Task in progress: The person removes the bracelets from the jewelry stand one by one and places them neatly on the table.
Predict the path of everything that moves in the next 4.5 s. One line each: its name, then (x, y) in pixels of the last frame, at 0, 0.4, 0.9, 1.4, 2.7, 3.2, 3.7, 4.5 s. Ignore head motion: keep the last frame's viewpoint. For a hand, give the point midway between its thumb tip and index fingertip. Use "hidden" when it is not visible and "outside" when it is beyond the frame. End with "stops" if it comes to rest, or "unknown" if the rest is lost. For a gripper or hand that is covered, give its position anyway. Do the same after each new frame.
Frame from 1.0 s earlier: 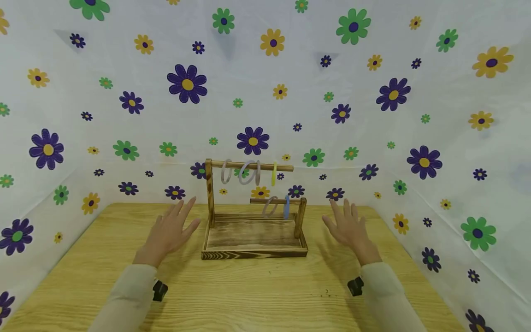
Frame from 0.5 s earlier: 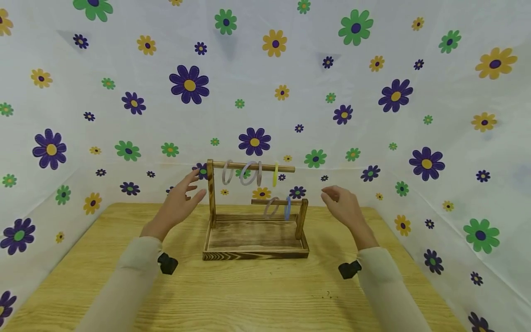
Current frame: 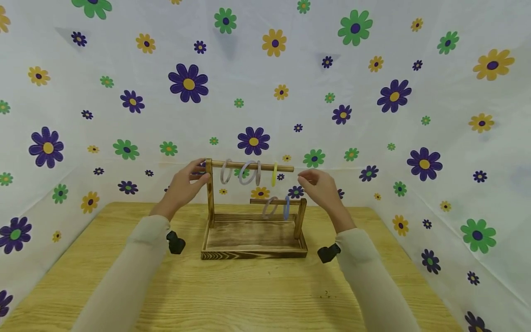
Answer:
right hand: (299, 177) (288, 175) (281, 173) (277, 173) (269, 174) (270, 176) (273, 174) (281, 173)

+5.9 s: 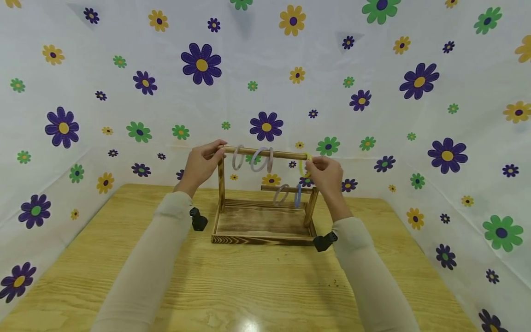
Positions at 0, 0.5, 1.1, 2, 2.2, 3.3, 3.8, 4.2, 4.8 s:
yellow bracelet: (304, 167) (310, 167) (318, 169) (328, 179) (331, 182) (335, 200) (336, 207) (336, 213) (336, 219)
right hand: (309, 161) (314, 163) (321, 166) (333, 175) (336, 178) (341, 193) (343, 198) (343, 202) (342, 210)

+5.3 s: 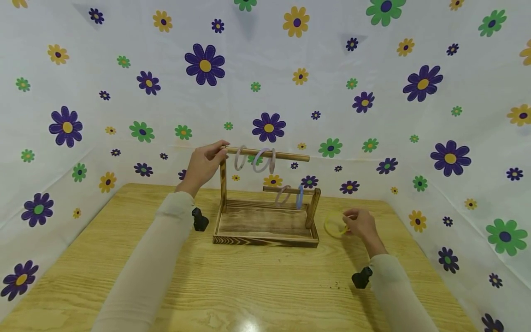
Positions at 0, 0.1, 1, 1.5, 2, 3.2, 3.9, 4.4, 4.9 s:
right hand: (343, 216) (343, 216) (343, 220) (343, 223) (343, 225) (342, 228) (342, 229) (340, 206) (318, 184)

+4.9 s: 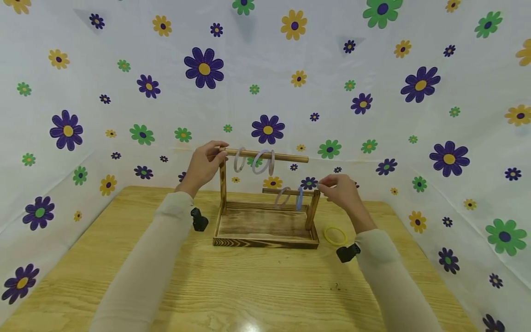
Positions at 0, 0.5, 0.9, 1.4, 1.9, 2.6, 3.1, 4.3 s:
translucent pinkish-gray bracelet: (271, 163) (271, 163) (271, 163) (271, 163) (272, 163) (278, 164) (283, 165) (295, 167)
right hand: (318, 185) (294, 174) (281, 169) (274, 167) (272, 168) (278, 167) (285, 167) (297, 167)

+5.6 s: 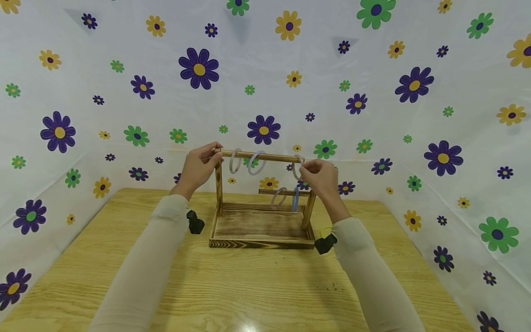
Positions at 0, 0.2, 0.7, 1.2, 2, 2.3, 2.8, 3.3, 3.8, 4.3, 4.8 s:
translucent pinkish-gray bracelet: (298, 168) (299, 168) (302, 169) (308, 170) (318, 173) (322, 175) (329, 182) (336, 193) (344, 203) (351, 211) (358, 218)
right hand: (302, 168) (303, 168) (306, 168) (311, 169) (323, 171) (328, 173) (335, 179) (342, 188) (348, 196) (356, 203) (364, 211)

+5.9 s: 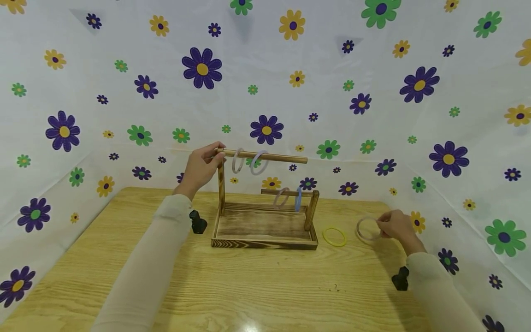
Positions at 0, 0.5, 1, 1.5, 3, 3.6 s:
translucent pinkish-gray bracelet: (369, 230) (371, 232) (373, 234) (375, 237) (378, 240) (378, 241)
right hand: (376, 222) (378, 224) (381, 227) (383, 229) (383, 233) (383, 234)

